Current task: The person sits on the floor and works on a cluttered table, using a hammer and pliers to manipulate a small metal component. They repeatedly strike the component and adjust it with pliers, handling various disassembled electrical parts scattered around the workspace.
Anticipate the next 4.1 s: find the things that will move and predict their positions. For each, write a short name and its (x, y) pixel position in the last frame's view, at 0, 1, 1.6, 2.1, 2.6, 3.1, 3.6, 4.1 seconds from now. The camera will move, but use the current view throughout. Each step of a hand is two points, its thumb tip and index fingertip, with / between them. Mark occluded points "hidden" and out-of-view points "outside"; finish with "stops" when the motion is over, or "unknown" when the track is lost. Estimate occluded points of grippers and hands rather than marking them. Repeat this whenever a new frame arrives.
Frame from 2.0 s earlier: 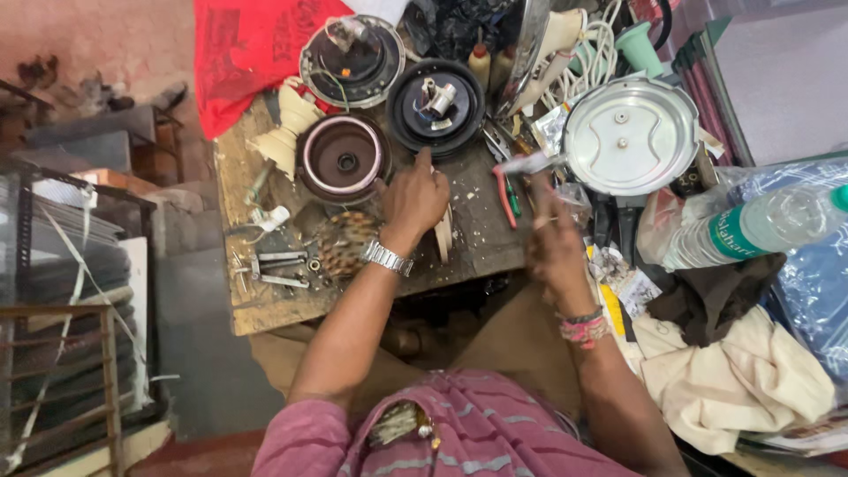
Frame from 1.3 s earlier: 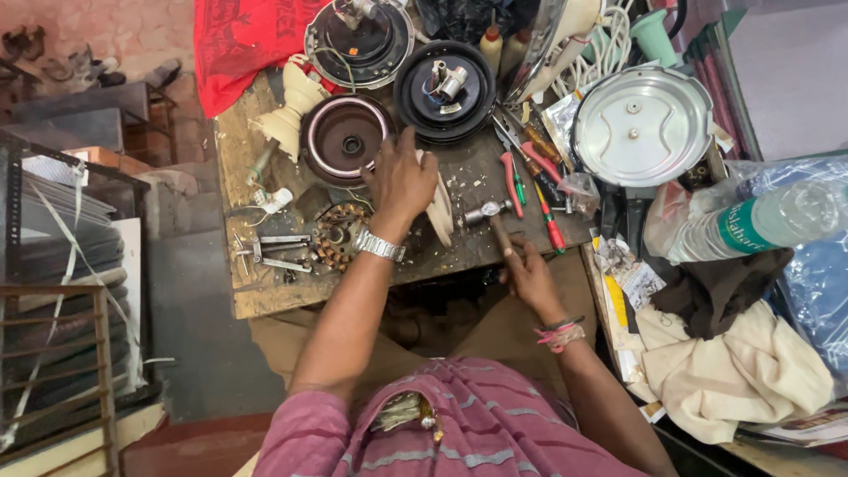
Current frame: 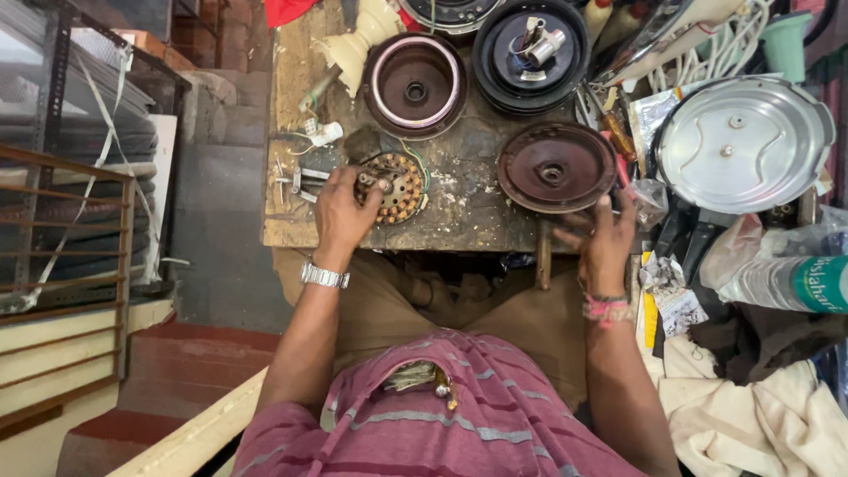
wooden-handled ball-peen hammer: (543, 241) (570, 231) (616, 231) stops
copper-wound fan stator: (390, 187) (474, 207) stops
left hand: (378, 184)/(360, 170) (478, 204)/(460, 200) (484, 402)/(478, 360) outside outside outside/(538, 439) (464, 254)/(454, 227) (465, 263)/(458, 246)
right hand: (603, 202)/(615, 192) (561, 261)/(580, 237) (517, 297)/(521, 274) (523, 291)/(531, 267) (521, 291)/(528, 268) (522, 290)/(529, 267) (592, 203)/(601, 197) (586, 173)/(578, 177)

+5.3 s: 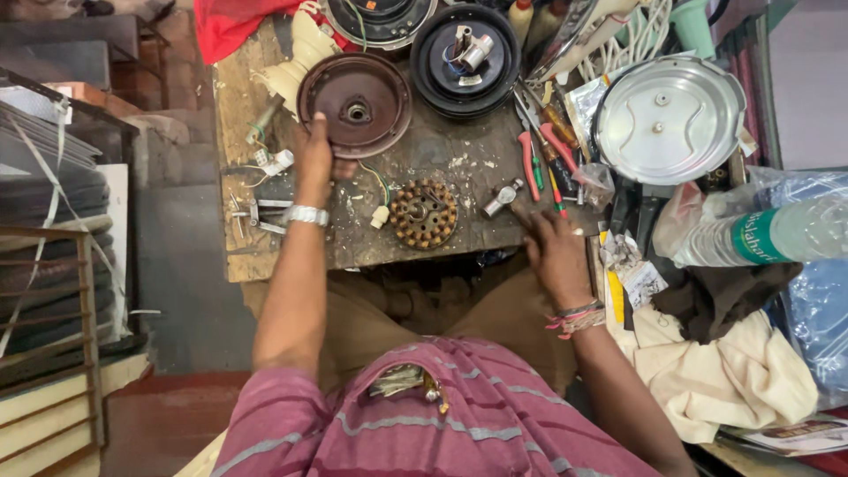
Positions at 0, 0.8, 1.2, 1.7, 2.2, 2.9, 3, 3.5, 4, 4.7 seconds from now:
copper-wound fan stator: (424, 213) (437, 209) (469, 177) (470, 173) (470, 174) (475, 180) (475, 181) (466, 206) (461, 201) (460, 204)
left hand: (323, 113)/(301, 113) (443, 180)/(418, 189) (472, 118)/(445, 135) (470, 111)/(448, 135) (471, 113)/(449, 137) (490, 118)/(466, 133) (490, 119)/(466, 132) (488, 182)/(474, 174) (463, 217)/(445, 183) (459, 210)/(450, 177)
right hand: (529, 242)/(534, 213) (525, 296)/(520, 273) (516, 295)/(512, 276) stops

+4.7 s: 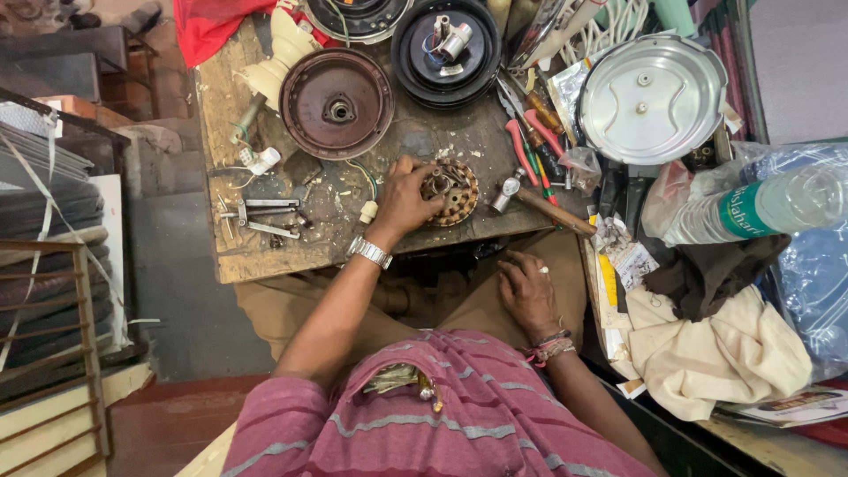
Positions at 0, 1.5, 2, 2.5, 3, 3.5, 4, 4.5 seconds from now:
copper-wound fan stator: (447, 192) (462, 191) (452, 168) (460, 159) stops
metal two-jaw bearing puller: (261, 216) (261, 216) (261, 216) (261, 216) (259, 215) (270, 213) (426, 253) (456, 252)
left hand: (445, 198)/(435, 165) (458, 193)/(440, 193) (456, 166)/(442, 165) (275, 170)/(266, 168) (249, 219)/(218, 216) (268, 222)/(234, 214) (425, 267)/(424, 249) (434, 232)/(429, 226)
right hand: (503, 277)/(501, 262) (505, 276)/(502, 262) (504, 277)/(501, 263) (503, 276)/(501, 264) (499, 275)/(497, 262) (499, 275)/(496, 262) (450, 287)/(458, 241) (458, 268)/(451, 255)

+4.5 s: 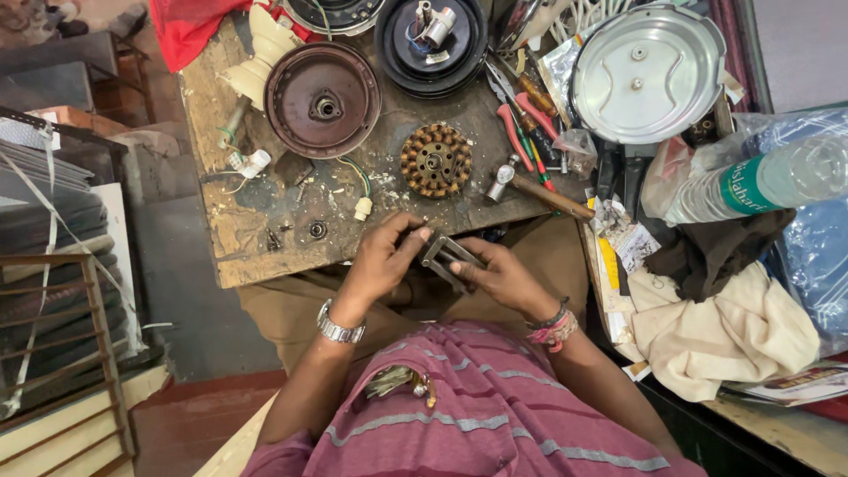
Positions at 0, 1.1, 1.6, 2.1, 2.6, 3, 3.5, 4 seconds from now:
metal two-jaw bearing puller: (444, 257) (499, 170) (479, 173) (478, 173) (472, 180) (482, 191) (499, 195) (483, 165)
left hand: (425, 233)/(420, 227) (478, 133)/(472, 145) (461, 134)/(463, 145) (448, 139)/(452, 148) (448, 141)/(454, 150) (460, 160)/(465, 162) (471, 160)/(472, 166) (444, 117)/(452, 128)
right hand: (453, 267)/(446, 254) (479, 293)/(486, 296) (472, 287)/(481, 283) (464, 295)/(468, 288) (477, 275)/(463, 263) (512, 235)/(477, 219) (544, 245)/(548, 211) (468, 289)/(492, 286)

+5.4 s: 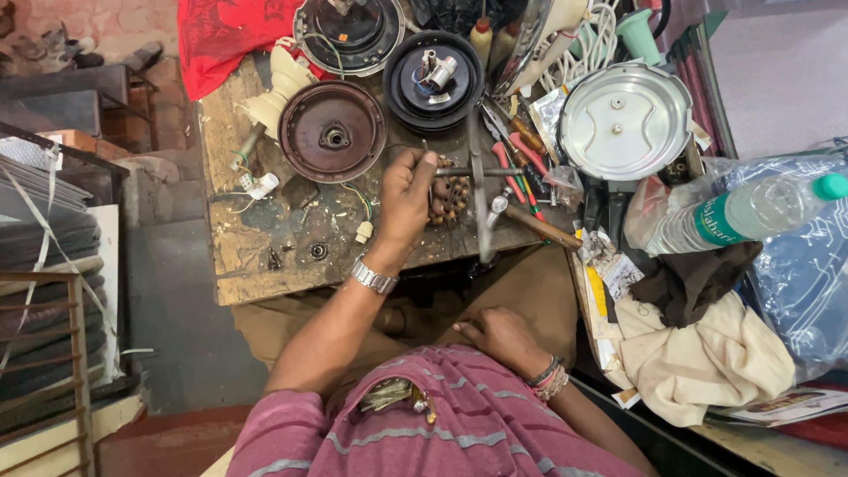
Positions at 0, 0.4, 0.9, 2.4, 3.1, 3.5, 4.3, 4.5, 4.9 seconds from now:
metal two-jaw bearing puller: (477, 172) (479, 175) (483, 184) (494, 175) (488, 173) (487, 176) (493, 185) (491, 182) (503, 182)
right hand: (457, 328)/(463, 322) (459, 322)/(463, 317) (516, 243)/(483, 225) (461, 327)/(474, 323) (457, 325)/(468, 321) (521, 252)/(485, 239) (512, 248)/(515, 229) (476, 296)/(482, 286) (471, 302)/(483, 301)

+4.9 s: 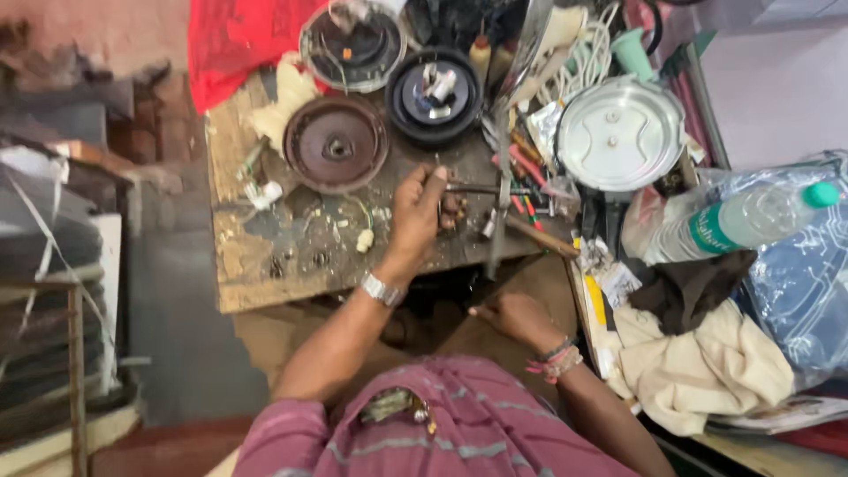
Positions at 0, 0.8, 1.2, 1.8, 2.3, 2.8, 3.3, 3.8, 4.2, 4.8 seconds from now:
metal two-jaw bearing puller: (502, 192) (493, 188) (496, 192) (497, 199) (501, 196) (499, 191) (499, 188) (493, 185) (489, 185) (483, 186)
left hand: (442, 167)/(450, 177) (425, 171)/(435, 181) (427, 173)/(435, 183) (435, 177)/(442, 186) (433, 171)/(443, 181) (433, 167)/(442, 178) (425, 168)/(432, 178) (419, 167)/(425, 179) (415, 164)/(421, 172) (428, 161)/(431, 171)
right hand: (473, 312)/(485, 312) (491, 280)/(477, 273) (537, 250)/(491, 245) (519, 267)/(520, 247) (531, 245)/(533, 220) (474, 316)/(483, 319) (465, 331)/(474, 334) stops

